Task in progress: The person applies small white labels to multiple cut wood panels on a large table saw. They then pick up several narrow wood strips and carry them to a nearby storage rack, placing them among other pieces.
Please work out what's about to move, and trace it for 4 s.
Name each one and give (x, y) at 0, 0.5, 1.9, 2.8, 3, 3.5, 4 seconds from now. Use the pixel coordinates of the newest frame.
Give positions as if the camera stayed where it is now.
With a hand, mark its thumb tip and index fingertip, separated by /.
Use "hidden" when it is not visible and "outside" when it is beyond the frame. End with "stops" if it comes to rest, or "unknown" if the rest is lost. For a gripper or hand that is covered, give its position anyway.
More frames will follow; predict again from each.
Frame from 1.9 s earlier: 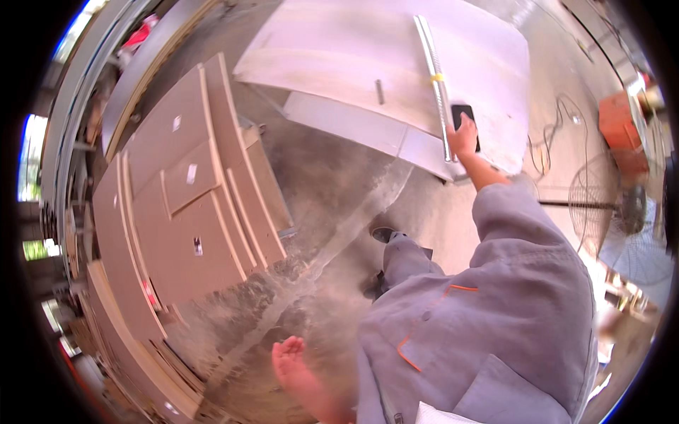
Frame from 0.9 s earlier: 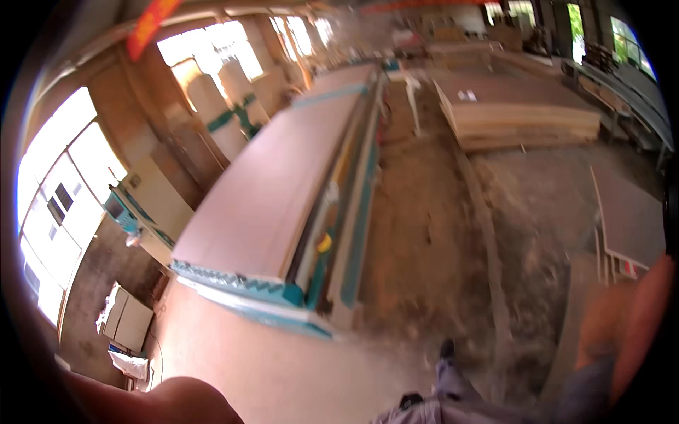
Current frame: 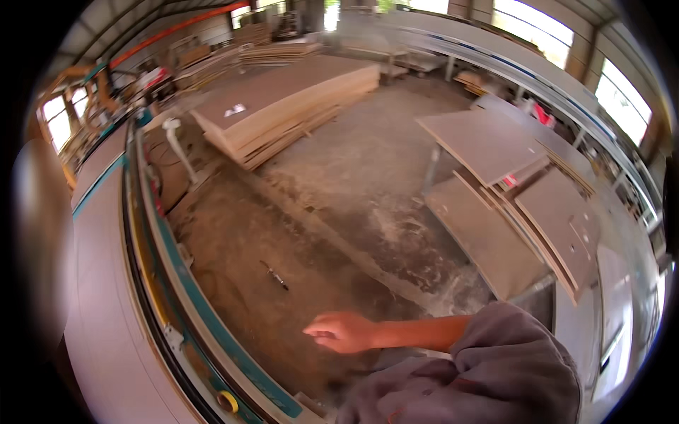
white label roll with trailing backing strip: (234, 110) (234, 110) (234, 110) (235, 118) (236, 118) (166, 115) (126, 140)
left hand: outside (201, 227)/(186, 175) (211, 67)/(218, 70) (191, 62)/(197, 60) (190, 62)/(194, 61) (170, 120)/(164, 122) (132, 148)/(128, 153)
right hand: (321, 341)/(308, 333) (461, 340)/(462, 340) (282, 153)/(281, 154) (246, 120)/(245, 118) (247, 119)/(247, 118) (174, 124)/(173, 125) (131, 135)/(130, 135)

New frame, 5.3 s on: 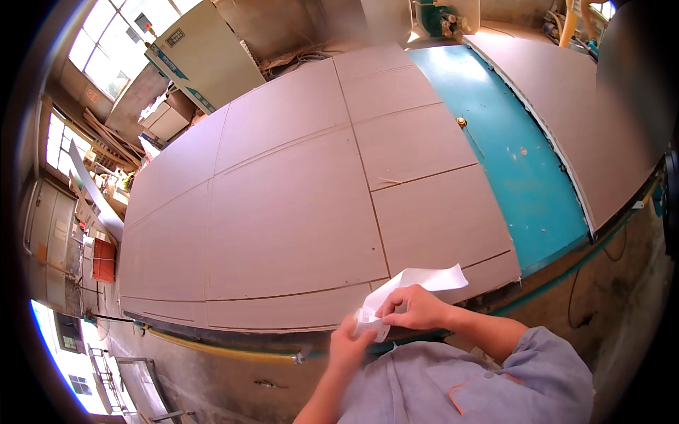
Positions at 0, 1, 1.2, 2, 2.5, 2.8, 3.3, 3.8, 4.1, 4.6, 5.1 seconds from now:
white label roll with trailing backing strip: (384, 299) (348, 264) (343, 264) (318, 335) (267, 376) (264, 373) (264, 370) (259, 367) (207, 390) (199, 379) (205, 373)
small white label: hidden hidden hidden hidden hidden hidden hidden hidden (265, 303) (293, 283) (286, 312)
left hand: (372, 332)/(367, 323) (332, 263)/(344, 266) (329, 264)/(343, 266) (311, 349)/(317, 342) (259, 394)/(261, 383) (241, 400)/(242, 388) (237, 401)/(236, 385) (254, 387)/(251, 375) (271, 397)/(276, 392) (262, 392)/(270, 393) (232, 373)/(245, 372)
right hand: (387, 319)/(387, 315) (436, 247)/(429, 226) (451, 259)/(445, 238) (324, 358)/(313, 348) (258, 398)/(248, 389) (243, 399)/(232, 395) (236, 391)/(228, 391) (240, 377)/(238, 376) (263, 301)/(264, 301) (300, 292)/(300, 293) (301, 340)/(292, 316)

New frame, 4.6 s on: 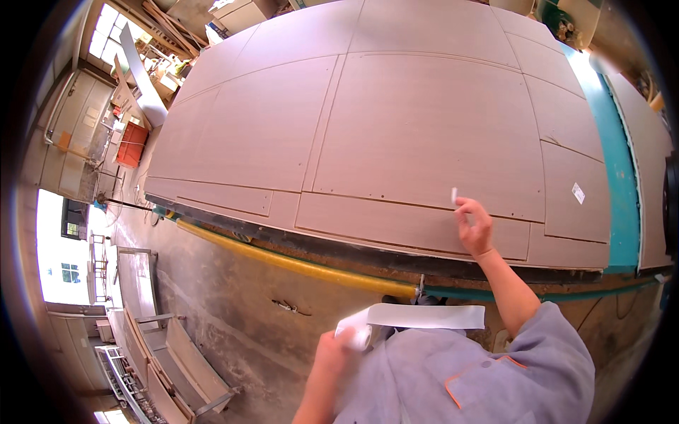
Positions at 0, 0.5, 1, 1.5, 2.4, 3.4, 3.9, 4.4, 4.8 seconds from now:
white label roll with trailing backing strip: (367, 323) (344, 302) (263, 291) (224, 291) (195, 258) (157, 232) (164, 244) (166, 249) (154, 231)
small white label: (454, 196) (428, 229) stops
left hand: (350, 331)/(355, 331) (325, 301)/(340, 300) (258, 291)/(280, 289) (233, 305)/(237, 297) (188, 262)/(195, 261) (158, 235)/(167, 238) (161, 249)/(166, 247) (163, 253)/(167, 253) (151, 234)/(157, 233)
right hand: (461, 210)/(462, 210) (435, 269)/(435, 236) (270, 311)/(259, 302) (224, 298)/(221, 296) (224, 208)/(223, 199) (154, 238)/(150, 234) (168, 186)/(169, 186) (171, 201)/(170, 190) (174, 204)/(175, 193)

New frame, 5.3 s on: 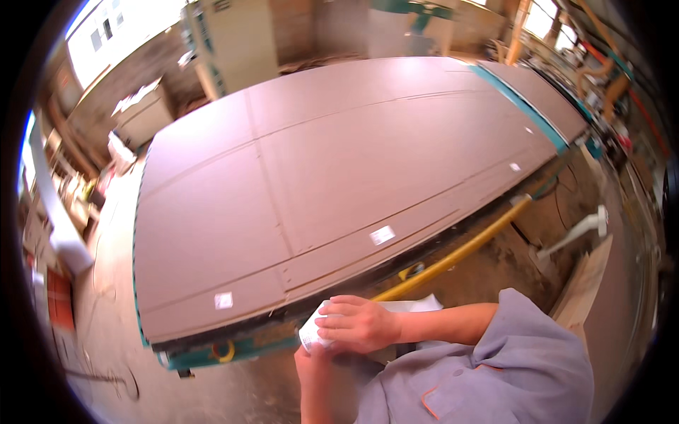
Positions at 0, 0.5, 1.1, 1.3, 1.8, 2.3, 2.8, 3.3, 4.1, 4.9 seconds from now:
white label roll with trailing backing strip: (316, 329) (522, 235) (554, 199) (549, 172) (516, 176) (522, 173) (504, 129) (504, 120) (514, 149) (528, 207)
small white label: hidden hidden (583, 182) (580, 165) (531, 109) (491, 108) (505, 104) stops
small white label: hidden hidden hidden hidden hidden hidden hidden hidden (507, 114) (493, 153)
left hand: (318, 344)/(324, 330) (518, 268)/(511, 263) (552, 203)/(549, 207) (546, 180)/(545, 183) (518, 180)/(514, 183) (525, 171)/(515, 175) (504, 124)/(500, 132) (504, 116)/(503, 123) (522, 151)/(514, 155) (533, 212)/(528, 214)
right hand: (336, 344)/(325, 330) (531, 261)/(532, 256) (585, 191)/(584, 193) (584, 170)/(584, 173) (531, 114)/(530, 115) (490, 111)/(489, 111) (507, 114)/(504, 108) (515, 112)/(511, 106) (504, 119)/(504, 119) (485, 153)/(484, 155)

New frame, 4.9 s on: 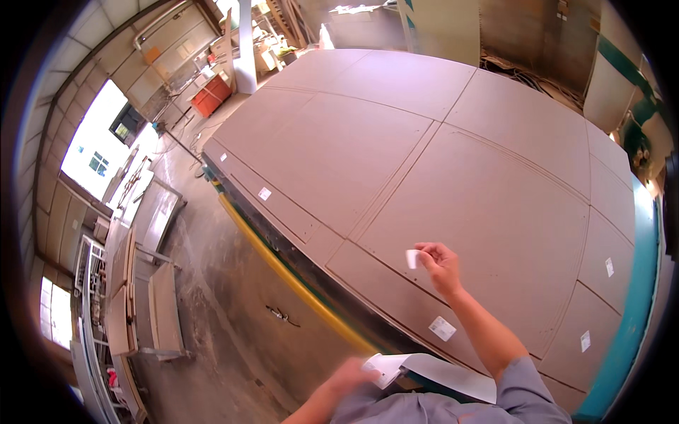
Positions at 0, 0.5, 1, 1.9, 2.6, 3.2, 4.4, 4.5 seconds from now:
white label roll with trailing backing strip: (390, 368) (309, 284) (298, 265) (448, 300) (463, 300) (472, 300) (401, 305) (401, 306)
small white label: (413, 259) (425, 200) (407, 218) stops
small white label: hidden hidden hidden hidden (585, 179) hidden (604, 197) (604, 197)
left hand: (375, 375)/(381, 370) (296, 288)/(304, 288) (285, 264)/(297, 269) (426, 315)/(432, 310) (446, 302)/(440, 299) (457, 306)/(457, 301) (394, 319)/(405, 307) (389, 320)/(402, 307)
right hand: (422, 254)/(421, 255) (434, 214)/(436, 211) (398, 263)/(403, 244) (482, 297)/(478, 298) (586, 182)/(585, 181) (589, 203)/(596, 190) (408, 333)/(421, 309) (405, 337)/(425, 315)

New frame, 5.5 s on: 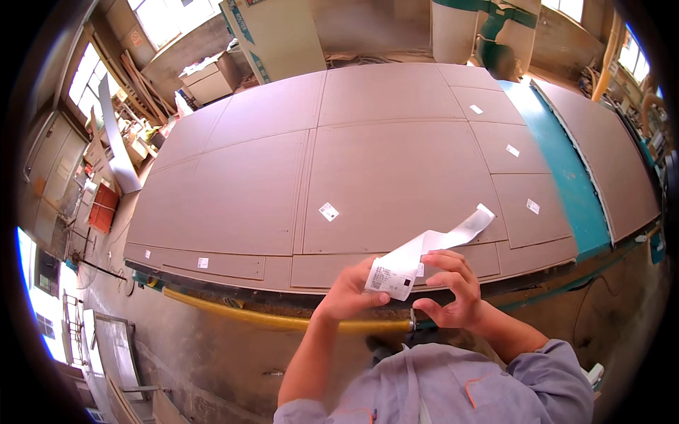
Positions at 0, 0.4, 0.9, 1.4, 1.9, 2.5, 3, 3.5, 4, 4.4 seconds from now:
white label roll with trailing backing strip: (397, 271) (424, 252) (445, 262) (433, 264) (381, 294) (274, 317) (262, 324) (257, 315) (260, 306) (260, 307)
left hand: (389, 297)/(395, 280) (420, 278)/(420, 255) (441, 281)/(438, 275) (431, 284)/(429, 276) (382, 303)/(382, 293) (267, 328)/(273, 323) (257, 333)/(263, 332) (252, 325)/(258, 326) (256, 316)/(263, 316) (257, 314)/(263, 315)
right hand: (417, 300)/(434, 281) (446, 280)/(460, 259) (456, 280)/(457, 269) (447, 280)/(446, 271) (395, 278)/(394, 272) (348, 204)/(346, 203) (349, 206)/(349, 204) (345, 206)/(344, 205) stops

